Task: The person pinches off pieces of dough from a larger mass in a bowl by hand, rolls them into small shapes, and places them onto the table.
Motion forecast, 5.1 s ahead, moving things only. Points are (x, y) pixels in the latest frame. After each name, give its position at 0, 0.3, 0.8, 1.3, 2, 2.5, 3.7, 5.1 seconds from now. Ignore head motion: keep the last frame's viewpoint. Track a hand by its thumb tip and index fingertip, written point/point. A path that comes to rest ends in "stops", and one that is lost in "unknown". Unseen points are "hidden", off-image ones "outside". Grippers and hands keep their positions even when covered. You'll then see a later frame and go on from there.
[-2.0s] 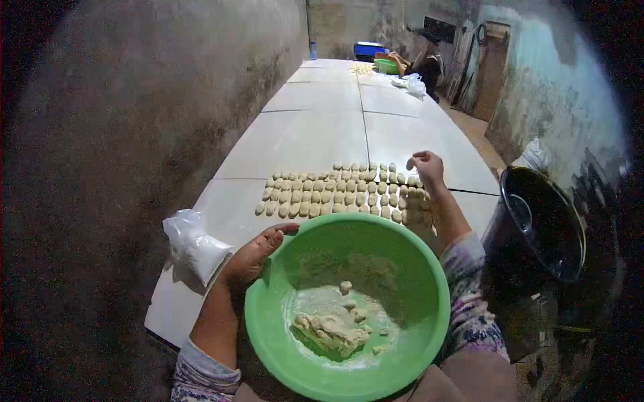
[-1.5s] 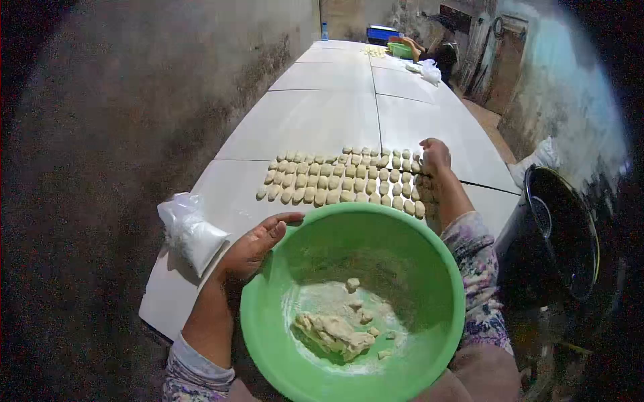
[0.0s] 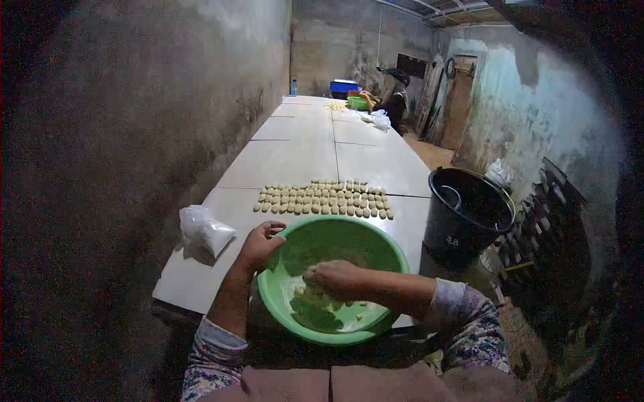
large dough mass: (320, 288) (328, 286) hidden hidden hidden (321, 271) (323, 252) (334, 271)
left hand: (284, 238)/(284, 224) (292, 256)/(298, 232) (316, 288)/(331, 247) (321, 292)/(333, 253) (320, 296)/(330, 260) (324, 276)/(331, 248) (320, 236)/(320, 245) (316, 235)/(320, 229)
right hand: (316, 287)/(310, 282) (322, 270)/(319, 267) (328, 281)/(321, 277) (331, 270)/(319, 265) (333, 289)/(317, 288) (343, 272)/(333, 265) (338, 237)/(328, 222) (330, 229)/(327, 219)

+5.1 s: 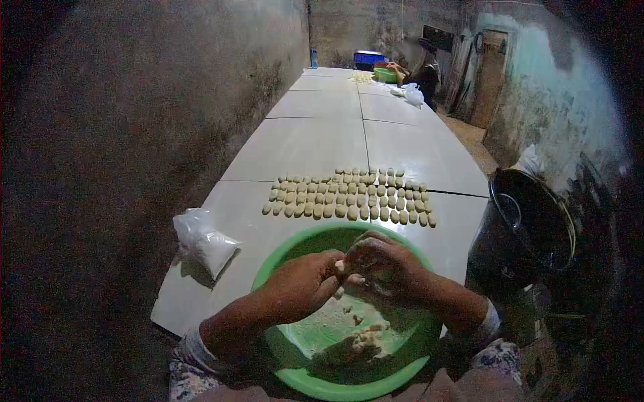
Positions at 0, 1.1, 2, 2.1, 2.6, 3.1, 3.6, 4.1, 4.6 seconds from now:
small dough piece: (342, 267) hidden hidden hidden (339, 285) hidden hidden hidden (348, 270)
left hand: (337, 279)/(343, 265) (349, 312)/(359, 300) (350, 287)/(352, 289) (348, 287)/(351, 290) (328, 286)/(332, 280) (330, 316)/(341, 297) (340, 293)/(348, 280) (343, 296)/(350, 300) (347, 277)/(346, 293)
right hand: (357, 277)/(355, 261) (369, 310)/(355, 297) (360, 292)/(357, 281) (362, 291)/(357, 284) (368, 283)/(347, 272) (367, 288)/(382, 291) (367, 280)/(356, 272) (366, 282)/(340, 248) (360, 276)/(351, 251)

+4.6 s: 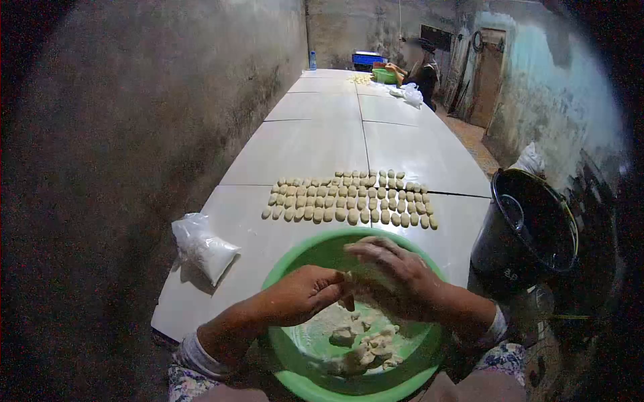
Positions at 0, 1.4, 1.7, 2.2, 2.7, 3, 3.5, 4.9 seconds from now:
small dough piece: (348, 276) (348, 287) (350, 294) (351, 287) (352, 279) (355, 281) (362, 285) hidden
left hand: (347, 284)/(347, 300) (352, 293)/(356, 293) (349, 294)/(349, 292) (348, 308)/(350, 302) (348, 283)/(348, 278) (346, 289)/(351, 277) (350, 285)/(356, 277) (354, 288)/(350, 297)
right hand: (361, 283)/(351, 257) (364, 296)/(365, 282) (370, 298)/(364, 287) (370, 314)/(357, 304) (366, 294)/(361, 270) (364, 289)/(361, 268) (367, 290)/(361, 272) (361, 294)/(359, 277)

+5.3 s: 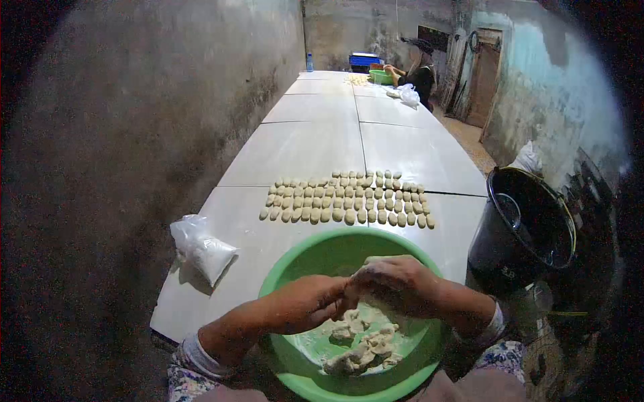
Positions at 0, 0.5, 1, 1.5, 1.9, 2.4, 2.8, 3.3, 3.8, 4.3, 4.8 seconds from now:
small dough piece: hidden hidden hidden hidden hidden hidden hidden (348, 286) (353, 278) (354, 274) (357, 288)
left hand: (351, 298)/(353, 300) (352, 294)/(352, 294) (350, 297)/(349, 303) (348, 284)/(340, 303) (351, 301)/(353, 295) (349, 294)/(348, 305) (348, 291)/(345, 291) (348, 288)/(347, 293) (348, 284)/(345, 292) (348, 284)/(344, 289) (351, 289)/(342, 295)
right hand: (363, 290)/(360, 283) (366, 287)/(361, 283) (362, 297)/(355, 280) (358, 325)/(340, 247) (365, 298)/(354, 278) (365, 299)/(352, 287) (359, 292)/(349, 283) (363, 291)/(352, 281) (366, 276)/(355, 265) (366, 276)/(358, 263) (356, 295)/(355, 268)

